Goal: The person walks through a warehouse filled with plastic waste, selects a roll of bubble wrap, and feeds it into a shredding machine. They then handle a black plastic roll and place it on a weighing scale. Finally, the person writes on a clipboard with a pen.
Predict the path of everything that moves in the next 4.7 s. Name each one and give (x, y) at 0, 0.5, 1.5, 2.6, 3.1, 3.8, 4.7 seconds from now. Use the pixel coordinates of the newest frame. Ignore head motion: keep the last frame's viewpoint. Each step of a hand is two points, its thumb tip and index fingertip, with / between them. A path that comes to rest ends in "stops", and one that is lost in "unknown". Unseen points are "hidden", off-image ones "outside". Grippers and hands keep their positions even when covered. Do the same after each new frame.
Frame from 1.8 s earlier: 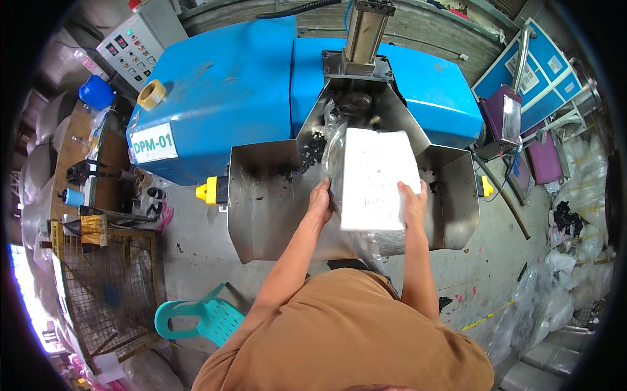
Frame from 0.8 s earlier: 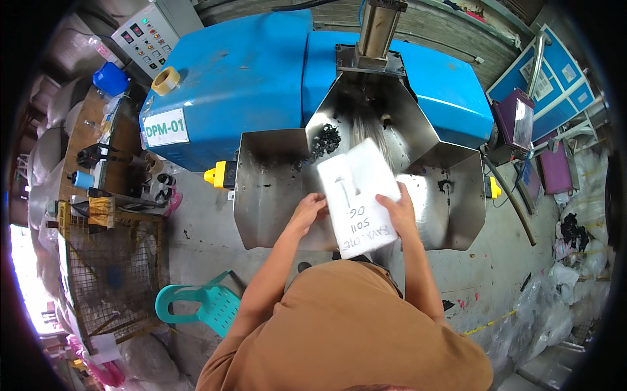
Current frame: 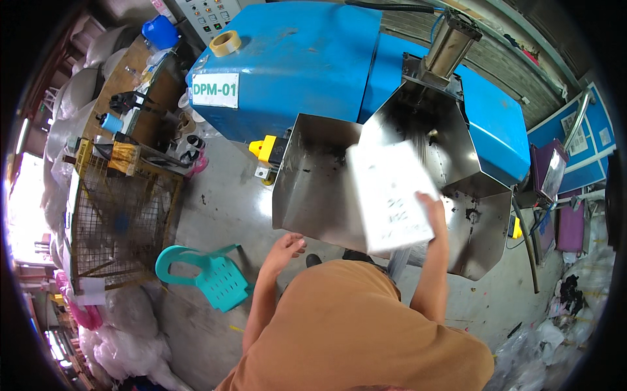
white foam block with handwriting: (392, 196) (423, 203) (418, 185) (399, 84) (307, 54) stops
long sheet of clear plastic film: (398, 262) (398, 262) (398, 262) (398, 262) (398, 262) (399, 236) (347, 291)
left hand: (302, 241)/(303, 237) (295, 242)/(296, 239) (279, 218)/(282, 211) (282, 215)/(280, 203) (290, 223)/(283, 198) (344, 248)/(347, 223) (331, 258)/(353, 228)
right hand: (417, 194)/(418, 190) (440, 214)/(455, 211) (420, 208)/(414, 184) (420, 93)/(429, 86) (361, 127)/(370, 115) (379, 288)/(385, 292) (292, 331)/(292, 337)

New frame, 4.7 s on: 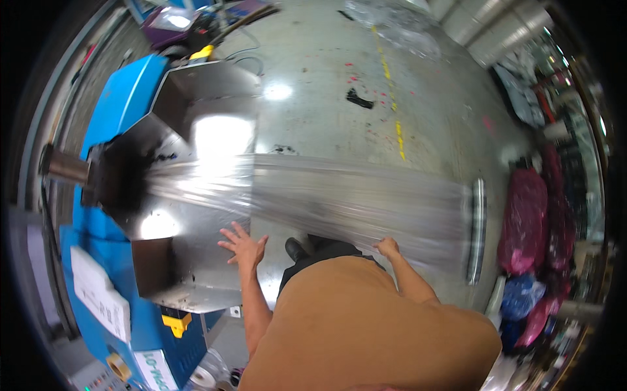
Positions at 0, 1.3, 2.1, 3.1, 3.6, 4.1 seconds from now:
left hand: (268, 237)/(234, 223) (333, 228)/(329, 212) (404, 222)/(403, 222) (457, 248)/(456, 247) (512, 297)/(516, 290) (546, 324)/(538, 326)
right hand: (372, 245)/(380, 243) (385, 318)/(381, 320) (405, 319)/(400, 319) (424, 338)/(420, 337) (448, 341)/(444, 342) (458, 354)/(455, 353)

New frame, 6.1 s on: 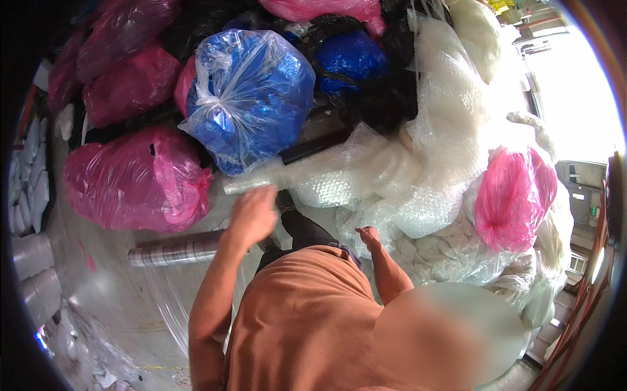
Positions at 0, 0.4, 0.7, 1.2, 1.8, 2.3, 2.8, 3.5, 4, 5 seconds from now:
knotted clear bag of blue plastic: (248, 98) (248, 98) (248, 98) (248, 98) (248, 98) (248, 98) (248, 98) (247, 96) (245, 95) (254, 113)
left hand: (271, 212)/(272, 186) (222, 287)/(221, 285) (233, 292)/(233, 289) (231, 285)/(231, 283) (227, 283)/(224, 281) (187, 247)/(180, 246) (182, 143)/(173, 135) (209, 63)/(210, 64) (209, 68)/(207, 68) (227, 169)/(229, 168)
right hand: (356, 227)/(360, 234) (348, 199)/(351, 200) (339, 183)/(343, 184) (338, 191)/(342, 193) (336, 180)/(341, 183) (331, 194)/(337, 200) (300, 206)/(306, 208) (294, 265)/(299, 267) (304, 265)/(308, 268) (285, 218)/(285, 222)

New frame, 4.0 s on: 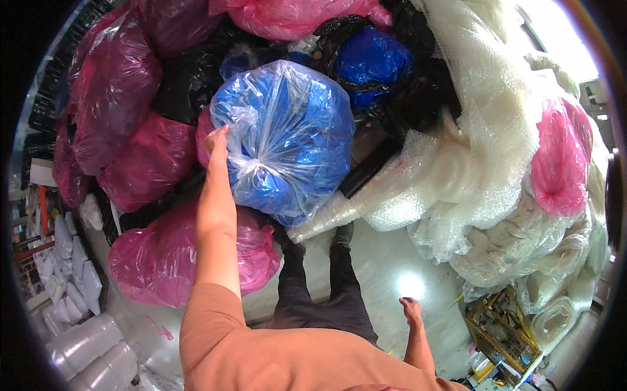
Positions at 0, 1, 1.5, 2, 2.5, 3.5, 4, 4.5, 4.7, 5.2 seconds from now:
knotted clear bag of blue plastic: (284, 140) (304, 160) (283, 178) (174, 218) (192, 214) (188, 209) stops
left hand: (235, 126)/(231, 126) (303, 238)/(304, 235) (209, 200)/(212, 199) (59, 256)/(59, 242) (121, 247)/(128, 248) (210, 242)/(201, 239) (269, 238)/(252, 234) (299, 201)/(289, 201) (310, 178)/(300, 180) (328, 142)/(323, 150)
right hand: (399, 301)/(402, 300) (375, 266)/(373, 267) (337, 259)/(343, 258) (353, 264)/(362, 263) (332, 225)/(339, 224) (370, 241)/(375, 237) (433, 270)/(430, 271) (418, 274)/(414, 275) (431, 257)/(428, 258) (407, 137)/(404, 141)

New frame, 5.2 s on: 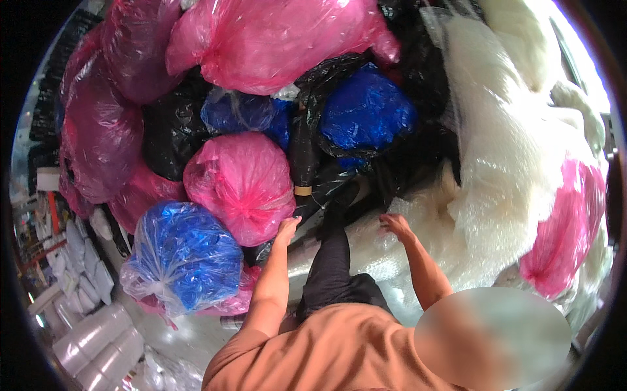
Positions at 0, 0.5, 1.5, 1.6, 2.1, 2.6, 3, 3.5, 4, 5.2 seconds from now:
black plastic roll on a cardboard core: (304, 154) (302, 150) (302, 181) (300, 191) (359, 225) (423, 362) outside outside outside outside
left hand: (300, 217)/(296, 219) (299, 191)/(297, 197) (276, 231)/(280, 231) (264, 237)/(267, 238) (282, 198)/(276, 195) (446, 330)/(449, 325) (459, 376)/(455, 376) (462, 377)/(455, 374) outside/(443, 385) outside
right hand: (382, 219)/(380, 218) (296, 125)/(298, 117) (325, 142)/(324, 141) (337, 152)/(335, 151) (418, 258)/(412, 252) (398, 385)/(404, 377) outside outside outside outside

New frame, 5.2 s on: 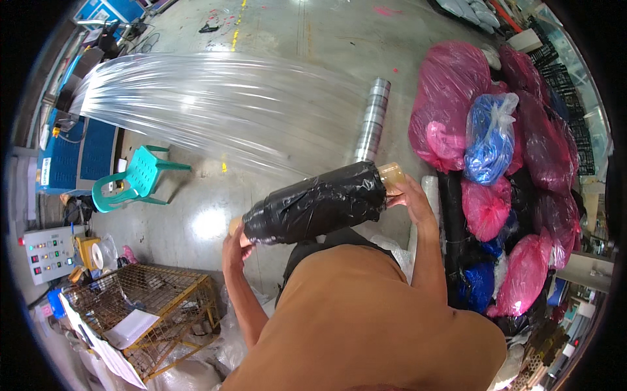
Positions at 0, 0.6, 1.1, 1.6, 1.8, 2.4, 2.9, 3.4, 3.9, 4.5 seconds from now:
black plastic roll on a cardboard core: (315, 203) (395, 179) (470, 146) (462, 77) (452, 44) outside outside outside outside outside
left hand: (241, 224)/(247, 232) (323, 156)/(317, 165) (428, 119)/(419, 126) (427, 48)/(419, 55) (415, 19)/(410, 26) outside outside outside outside outside
right hand: (400, 182)/(391, 175) (464, 200)/(455, 193) (513, 176)/(509, 174) (507, 106)/(501, 105) (497, 70)/(492, 70) (441, 0)/(437, 2) outside outside outside outside

